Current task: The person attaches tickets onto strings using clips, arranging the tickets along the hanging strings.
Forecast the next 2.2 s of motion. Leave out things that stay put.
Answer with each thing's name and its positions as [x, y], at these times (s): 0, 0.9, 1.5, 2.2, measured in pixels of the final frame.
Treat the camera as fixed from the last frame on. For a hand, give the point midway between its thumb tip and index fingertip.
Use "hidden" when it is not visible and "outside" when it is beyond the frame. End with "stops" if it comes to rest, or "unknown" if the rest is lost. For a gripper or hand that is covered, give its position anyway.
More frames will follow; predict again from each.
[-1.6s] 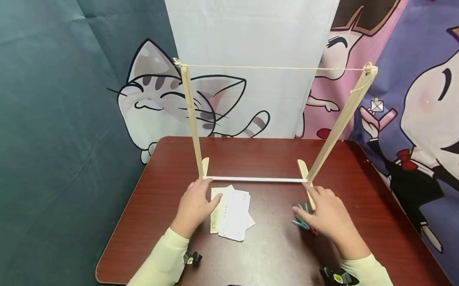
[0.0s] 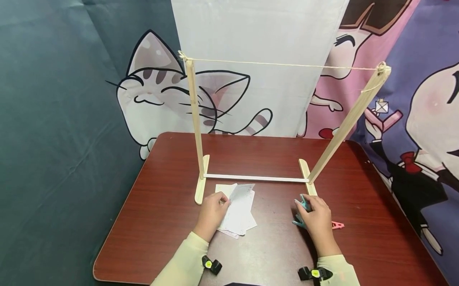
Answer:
white ticket: [238, 206] [216, 154] [215, 105] [214, 100]
light blue clip: [304, 203] [295, 176] [243, 66] [213, 53]
left hand: [228, 204] [202, 154] [200, 106] [199, 99]
right hand: [300, 200] [298, 174] [250, 59] [214, 41]

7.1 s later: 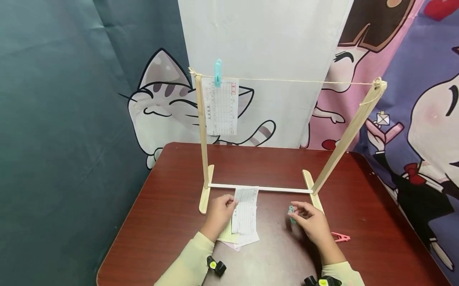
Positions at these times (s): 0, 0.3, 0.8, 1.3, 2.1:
white ticket: [245, 210] [246, 190] [250, 137] [252, 118] [250, 112]
light blue clip: [292, 214] [292, 201] [284, 122] [259, 68] [252, 73]
left hand: [236, 202] [236, 185] [237, 131] [239, 107] [237, 99]
right hand: [290, 210] [291, 199] [291, 119] [265, 60] [255, 62]

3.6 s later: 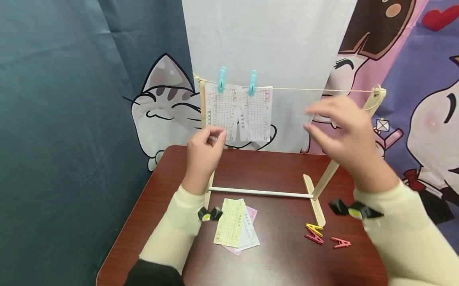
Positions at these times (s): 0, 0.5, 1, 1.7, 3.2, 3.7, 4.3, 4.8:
yellow ticket: [230, 222] [230, 222] [234, 222] [233, 222] [235, 211] [236, 212] [256, 165] [283, 124]
red clip: [314, 238] [314, 238] [312, 231] [306, 232] [304, 229] [300, 220] [310, 162] [302, 81]
left hand: [225, 134] [230, 201] [230, 209] [229, 211] [229, 198] [230, 198] [247, 149] [272, 107]
right hand: [304, 120] [312, 221] [313, 226] [308, 221] [299, 228] [297, 221] [313, 161] [310, 73]

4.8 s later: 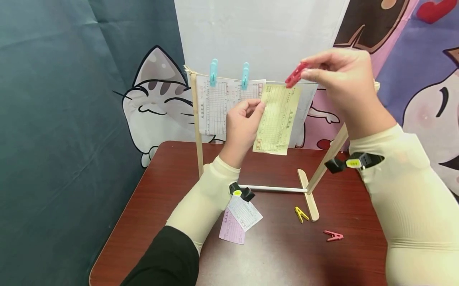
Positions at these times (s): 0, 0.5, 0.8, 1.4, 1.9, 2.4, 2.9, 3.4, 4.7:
white ticket: [245, 212] [245, 212] [245, 212] [245, 212] [245, 212] [245, 212] [240, 207] [245, 205] [280, 169]
red clip: [296, 75] [284, 74] [280, 77] stops
yellow clip: [301, 214] [301, 214] [301, 214] [301, 214] [301, 214] [301, 214] [302, 214] [300, 214] [322, 158]
left hand: [265, 102] [267, 99] [265, 97] [266, 100] [252, 121] [229, 184] [225, 195] [225, 195] [261, 144]
right hand: [303, 66] [287, 63] [283, 68] [285, 68] [312, 83] [303, 196] [304, 221] [304, 219] [327, 155]

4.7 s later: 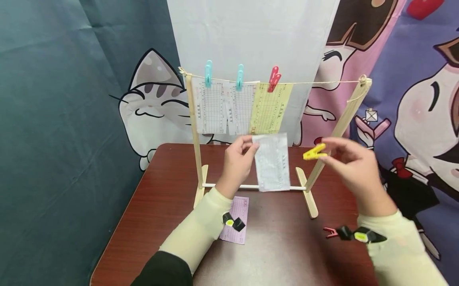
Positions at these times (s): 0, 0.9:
white ticket: [272, 162] [306, 120]
yellow clip: [315, 153] [314, 72]
left hand: [258, 143] [292, 91]
right hand: [322, 151] [320, 60]

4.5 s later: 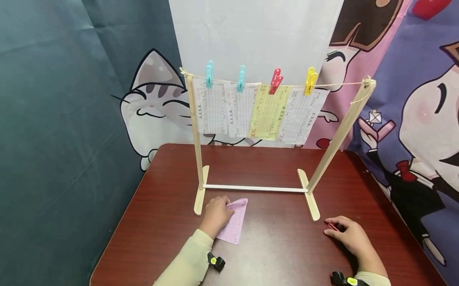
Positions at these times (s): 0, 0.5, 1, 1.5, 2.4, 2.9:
pink ticket: [233, 221] [238, 212] [238, 212] [241, 214] [324, 136] [340, 119]
red clip: [333, 227] [334, 215] [328, 219] [327, 220] [379, 92] [355, 74]
left hand: [231, 210] [232, 199] [234, 197] [235, 201] [312, 120] [328, 100]
right hand: [325, 228] [333, 216] [332, 217] [331, 218] [386, 89] [363, 63]

